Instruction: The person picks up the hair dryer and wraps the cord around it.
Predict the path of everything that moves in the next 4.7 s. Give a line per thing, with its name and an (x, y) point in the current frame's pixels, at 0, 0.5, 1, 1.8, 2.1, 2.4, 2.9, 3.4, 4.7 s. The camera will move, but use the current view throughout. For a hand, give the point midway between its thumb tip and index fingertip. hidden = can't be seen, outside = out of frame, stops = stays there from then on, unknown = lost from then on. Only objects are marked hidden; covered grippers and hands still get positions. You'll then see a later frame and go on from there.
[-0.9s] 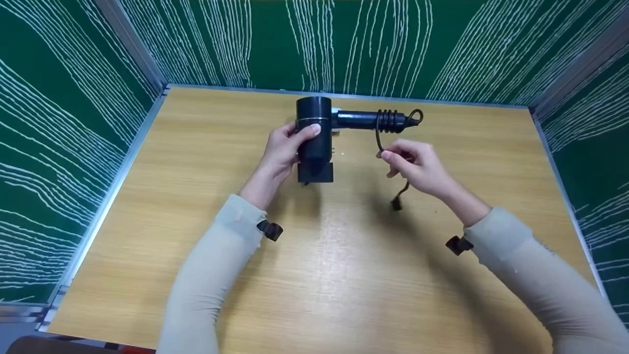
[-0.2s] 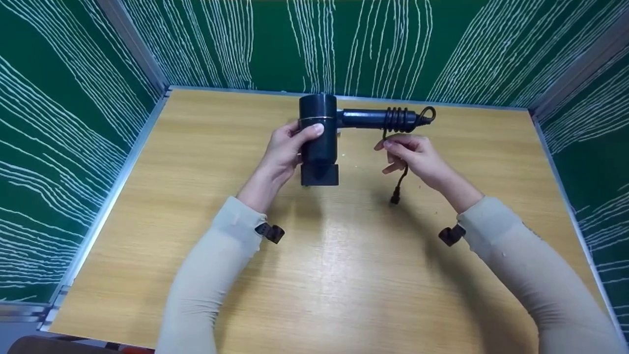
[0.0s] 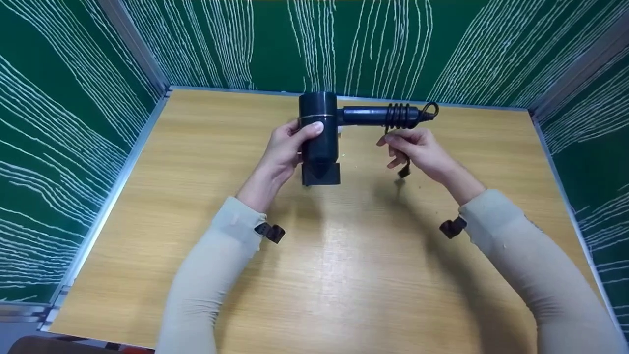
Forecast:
black hair dryer with cord: (327, 121) (327, 128) (334, 141) (328, 124) (330, 123) (332, 120) (329, 119) (325, 118) (337, 143)
left hand: (332, 120) (333, 128) (341, 139) (335, 123) (336, 121) (338, 119) (336, 118) (328, 116) (344, 141)
right hand: (395, 140) (409, 131) (409, 127) (399, 129) (391, 136) (389, 137) (388, 132) (381, 150) (395, 138)

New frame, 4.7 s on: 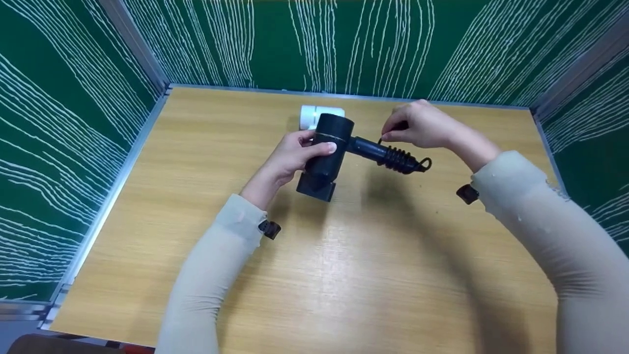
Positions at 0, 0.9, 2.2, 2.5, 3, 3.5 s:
black hair dryer with cord: (338, 142) (335, 138) (367, 125) (390, 112) (412, 118) (412, 124)
left hand: (345, 139) (340, 133) (333, 123) (323, 136) (307, 158) (303, 169)
right hand: (397, 136) (386, 146) (417, 145) (432, 144) (442, 147) (439, 150)

